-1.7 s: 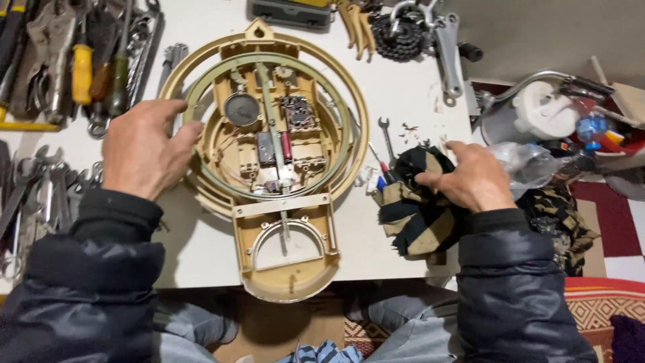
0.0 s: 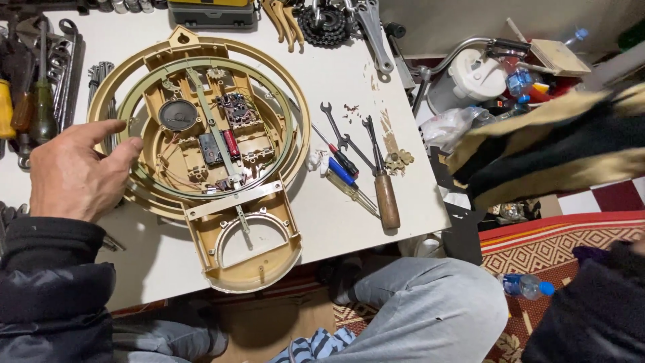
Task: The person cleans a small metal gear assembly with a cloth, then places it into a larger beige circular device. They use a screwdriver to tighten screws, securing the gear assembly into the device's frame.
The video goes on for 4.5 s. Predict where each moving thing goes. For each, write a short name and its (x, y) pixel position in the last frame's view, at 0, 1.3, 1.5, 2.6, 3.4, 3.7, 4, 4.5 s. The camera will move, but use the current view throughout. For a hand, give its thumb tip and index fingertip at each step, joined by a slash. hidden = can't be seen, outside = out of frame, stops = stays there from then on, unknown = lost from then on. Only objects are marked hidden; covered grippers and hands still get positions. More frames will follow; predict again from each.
black and tan striped cloth: hidden (420, 212) (419, 211) (410, 223) (391, 217) (408, 212) (403, 211) (361, 193)
small gold metal gear assembly: (399, 160) (399, 160) (399, 160) (387, 156) (364, 186) (352, 185) (341, 187) hidden
left hand: (129, 141)/(115, 126) (142, 153)/(125, 136) (143, 153)/(127, 137) (297, 192)/(298, 171) (360, 197)/(349, 178) (344, 196)/(339, 174) (345, 196)/(337, 173) (346, 206)/(351, 190)

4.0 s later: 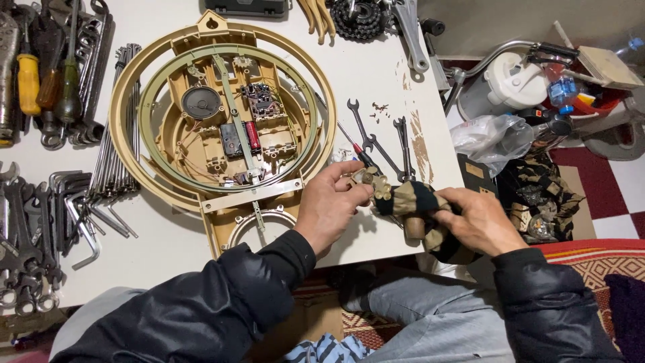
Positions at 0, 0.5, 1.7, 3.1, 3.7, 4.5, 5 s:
black and tan striped cloth: (425, 210) (385, 186) (395, 192) (395, 179) stops
small gold metal gear assembly: (365, 179) hidden (348, 168) (332, 195) (275, 239) (271, 240) (281, 222)
left hand: (368, 189)/(361, 166) (369, 198)/(374, 183) (353, 183)/(350, 159) (301, 193)/(304, 173) (234, 235)/(230, 223) (258, 250)/(258, 221) (248, 240)/(248, 220)
right hand: (438, 218)/(434, 198) (403, 194)/(388, 166) (404, 184)/(393, 146) (350, 178)/(338, 164) (281, 219)/(279, 213) (275, 224)/(274, 210) (304, 212)/(296, 206)

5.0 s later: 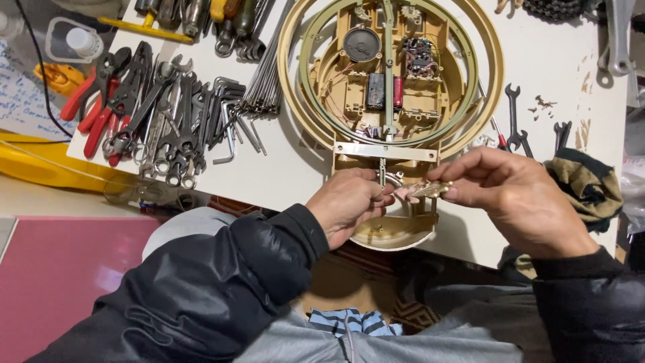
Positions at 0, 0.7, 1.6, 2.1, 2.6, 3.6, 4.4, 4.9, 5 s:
black and tan striped cloth: (579, 192) (579, 192) (579, 192) (568, 204) (575, 189) (508, 180) (523, 174) (509, 190) (516, 179)
small gold metal gear assembly: (418, 191) (421, 190) (448, 202) (460, 189) (468, 181) (454, 187) (448, 184) (455, 186) (451, 191)
left hand: (378, 195)/(373, 177) (380, 190)/(378, 178) (422, 198)/(433, 193) (438, 200)/(448, 176) (446, 197)/(457, 172) (448, 205)/(461, 175) (446, 205)/(458, 173) (444, 202)/(455, 175) (446, 205)/(455, 178)
right hand: (451, 190)/(444, 181) (454, 197)/(443, 183) (489, 219)/(479, 174) (544, 188)/(570, 174) (644, 183)/outside (494, 194)/(494, 179) (480, 204)/(479, 188) (509, 195)/(512, 174) (489, 201)/(491, 184)

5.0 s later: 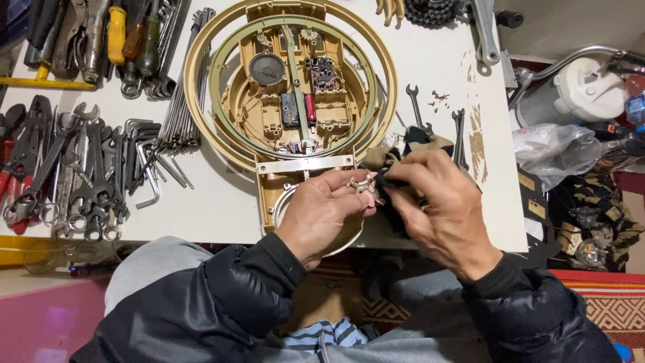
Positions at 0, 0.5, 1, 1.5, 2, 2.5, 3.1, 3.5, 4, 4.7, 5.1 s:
black and tan striped cloth: (405, 166) (416, 163) (409, 167) (408, 166) (394, 186) (394, 193) (394, 188) (400, 189) (390, 175) (390, 166) (393, 165)
right hand: (393, 189)/(390, 175) (379, 188)/(376, 175) (393, 195)/(385, 181) (391, 198)/(384, 187) (396, 182)/(393, 168) (393, 188)/(388, 173) (384, 190)/(377, 179) (403, 178)/(398, 165) (383, 186)/(378, 180) (379, 187)/(374, 181) (379, 195)/(373, 188)

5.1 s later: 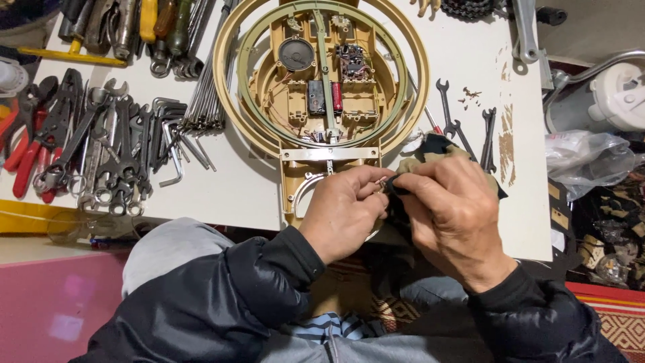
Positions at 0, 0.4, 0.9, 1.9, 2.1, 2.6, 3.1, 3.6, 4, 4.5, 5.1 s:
black and tan striped cloth: (425, 161) (418, 177) (422, 162) (432, 184) (433, 184) (442, 167) (436, 177) (439, 176) (435, 175) (444, 167) (450, 171)
small gold metal gear assembly: (383, 185) (385, 182) (388, 184) (399, 177) (398, 176) (402, 168) (410, 172) (406, 174) (399, 168) (390, 159) (384, 159)
left hand: (380, 202)/(394, 181) (380, 199)/(394, 177) (380, 199)/(394, 175) (378, 167)/(394, 171) (376, 171)/(393, 164) (380, 178)/(394, 164) (388, 187)/(401, 173) (384, 185)/(397, 167) (377, 177)/(390, 163) (377, 180)/(389, 160) (374, 178)/(382, 156)
right hand: (406, 191)/(401, 184) (406, 188)/(404, 176) (407, 184)/(399, 175) (424, 177)/(421, 162) (426, 175)/(422, 159) (408, 188)/(405, 175) (412, 192)/(412, 182) (412, 198)/(406, 190) (422, 182)/(420, 163) (405, 189)/(401, 174) (398, 191)/(392, 186)

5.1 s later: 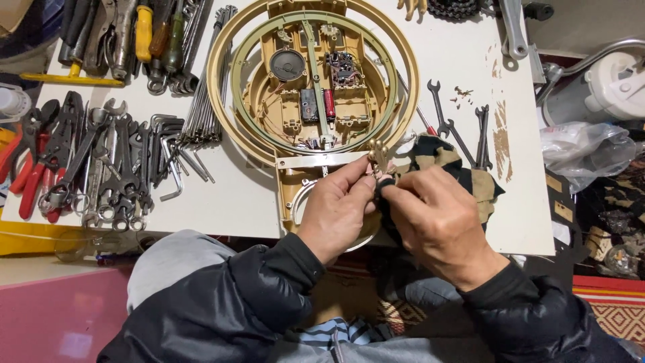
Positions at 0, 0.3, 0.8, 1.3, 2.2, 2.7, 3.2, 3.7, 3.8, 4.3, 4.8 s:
black and tan striped cloth: (443, 171) (439, 169) (440, 166) (418, 188) (435, 173) (422, 193) (430, 173) (427, 163) (426, 163) (424, 184) (418, 190)
small gold metal gear assembly: (380, 163) (380, 160) (385, 161) (383, 164) (402, 178) (404, 177) (395, 191) (394, 207) (393, 209) (402, 195) (399, 209)
left hand: (371, 182)/(378, 160) (371, 181)/(379, 156) (375, 187)/(379, 159) (374, 186)/(386, 160) (392, 204)/(400, 169) (391, 204)/(400, 171) (390, 203)/(402, 182) (391, 207)/(406, 185) (391, 209)/(406, 189) (399, 213)/(407, 197) (402, 218)/(410, 202)
right hand: (393, 194)/(387, 190) (393, 198)/(386, 185) (398, 199)/(393, 187) (420, 180)/(417, 160) (419, 189)/(419, 176) (435, 177)/(441, 155) (413, 181)/(406, 167) (405, 194)/(397, 180) (401, 195)/(395, 182) (434, 172)/(434, 145) (419, 174)/(412, 158)

